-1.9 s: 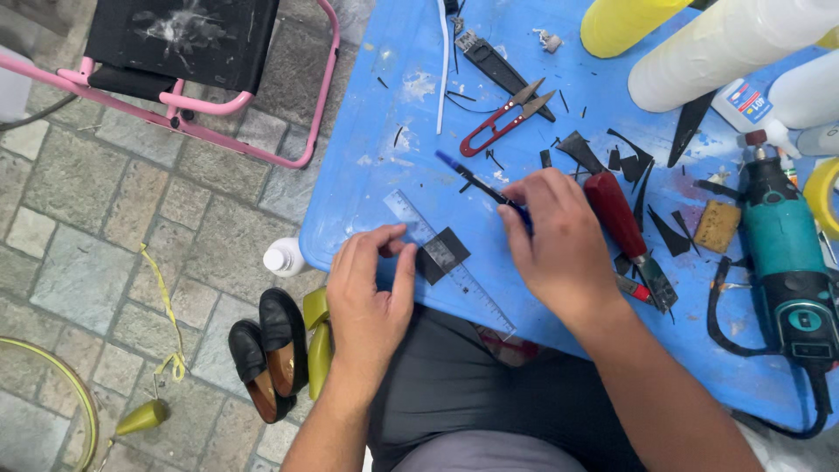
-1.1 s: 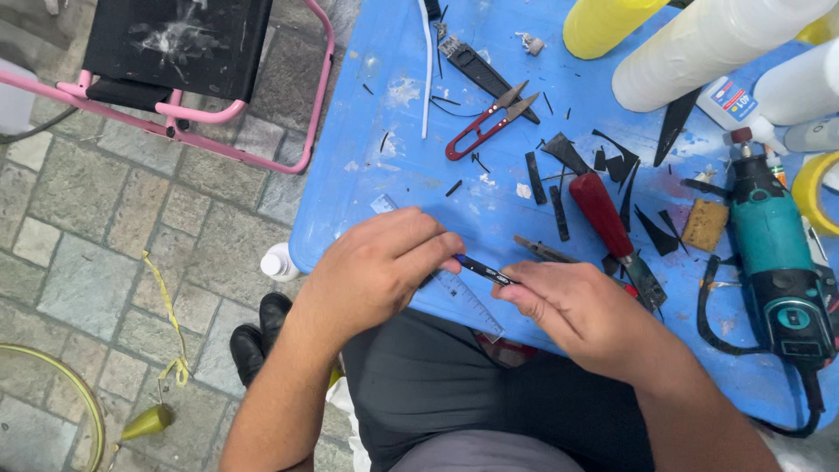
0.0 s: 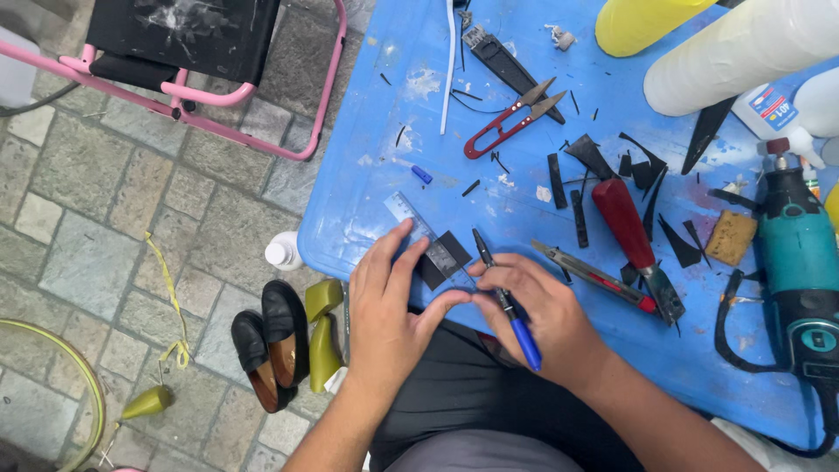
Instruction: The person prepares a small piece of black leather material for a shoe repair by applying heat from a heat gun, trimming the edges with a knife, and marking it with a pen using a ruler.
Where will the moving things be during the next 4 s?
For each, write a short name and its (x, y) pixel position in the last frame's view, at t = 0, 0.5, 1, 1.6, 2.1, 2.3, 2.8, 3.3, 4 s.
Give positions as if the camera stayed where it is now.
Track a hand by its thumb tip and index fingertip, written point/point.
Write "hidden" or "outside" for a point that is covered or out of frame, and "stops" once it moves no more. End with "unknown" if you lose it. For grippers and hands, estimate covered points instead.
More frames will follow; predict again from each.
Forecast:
black marker pen with blue end: (506, 300) (501, 306) (522, 314) (534, 308) (503, 285) stops
small blue pen cap: (422, 174) (422, 174) (427, 166) (437, 138) stops
clear plastic ruler: (448, 264) (455, 257) (450, 253) (442, 257) (426, 212) (427, 211) (435, 212) stops
left hand: (465, 296)/(421, 239) (446, 291)/(425, 254) (444, 274)/(417, 235) (430, 272)/(473, 247) (452, 281)/(440, 255) (454, 283)/(442, 247) (463, 288)/(444, 233) stops
right hand: (479, 302)/(484, 282) (474, 311)/(488, 284) (488, 304)/(502, 287) (488, 312)/(512, 283) (475, 272)/(488, 258) (476, 268)/(486, 257) (476, 270)/(485, 256) (472, 275)/(487, 261) (471, 276)/(483, 262)

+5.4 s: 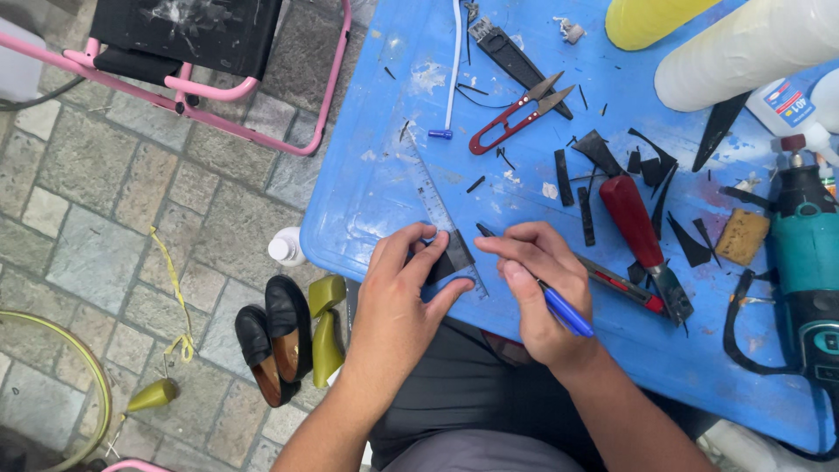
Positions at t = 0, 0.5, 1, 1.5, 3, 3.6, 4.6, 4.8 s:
black marker pen with blue end: (535, 281) (519, 267) (515, 272) (525, 295) (523, 299) (525, 277) (520, 273) (517, 274)
black rectangular leather piece: (447, 257) (447, 257) (447, 257) (447, 257) (447, 257) (444, 255) (478, 257) (480, 259)
left hand: (468, 288)/(442, 236) (467, 287)/(443, 233) (467, 288)/(443, 235) (465, 287)/(443, 232) (467, 286)/(443, 232) (448, 289)/(422, 244) (466, 305)/(442, 238) (479, 304)/(451, 234)
right hand: (514, 263)/(486, 240) (491, 255)/(487, 235) (489, 256)/(483, 238) (497, 274)/(492, 259) (497, 281)/(494, 262) (489, 283)/(497, 253) (491, 288)/(494, 258) (489, 282)/(494, 260)

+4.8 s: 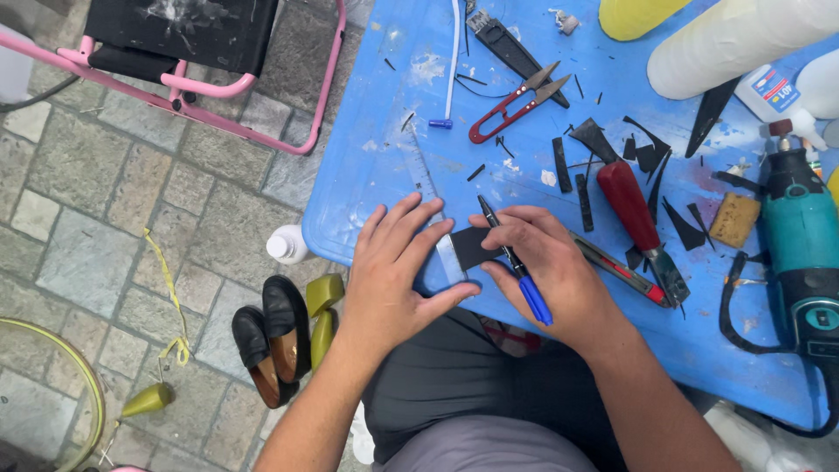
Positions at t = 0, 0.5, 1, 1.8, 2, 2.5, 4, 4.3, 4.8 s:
black marker pen with blue end: (514, 260) (517, 260) (517, 261) (516, 261) (515, 260) (552, 272) (535, 316) (540, 296) (515, 270)
clear plastic ruler: (433, 207) (435, 207) (441, 208) (440, 207) (439, 207) (437, 207) (435, 208) (430, 207) (415, 193)
left hand: (477, 290)/(449, 221) (480, 292)/(452, 218) (475, 309)/(448, 219) (474, 304)/(450, 218) (473, 305)/(449, 219) (473, 305)/(447, 218) (470, 305)/(446, 219) (465, 305)/(438, 217) (424, 286)/(422, 224)
right hand: (487, 269)/(492, 245) (484, 267)/(493, 246) (484, 268)/(491, 244) (481, 268)/(486, 240) (482, 269)/(488, 242) (528, 270)/(505, 240) (510, 299)/(497, 287) (512, 281)/(508, 259) (483, 273)/(485, 238)

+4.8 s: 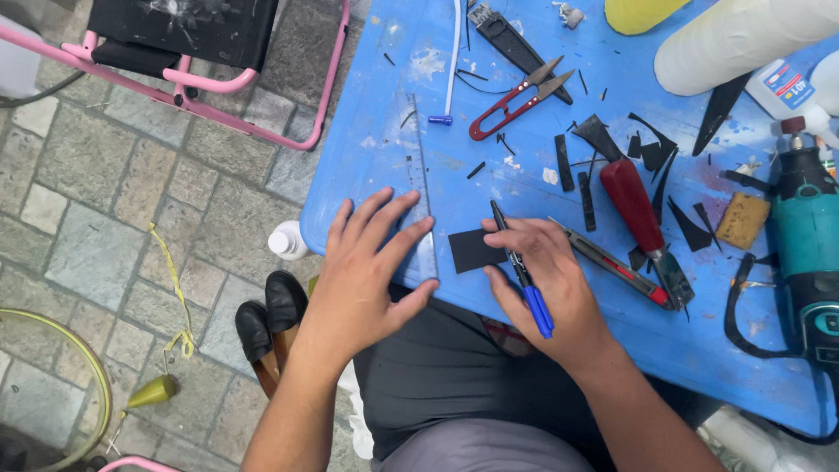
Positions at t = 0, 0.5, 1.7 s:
clear plastic ruler: (419, 190) (396, 203) (425, 242)
black rectangular leather piece: (477, 249) (472, 258) (461, 260)
left hand: (428, 285)/(426, 222) (377, 256)/(370, 223) (386, 272)/(379, 237)

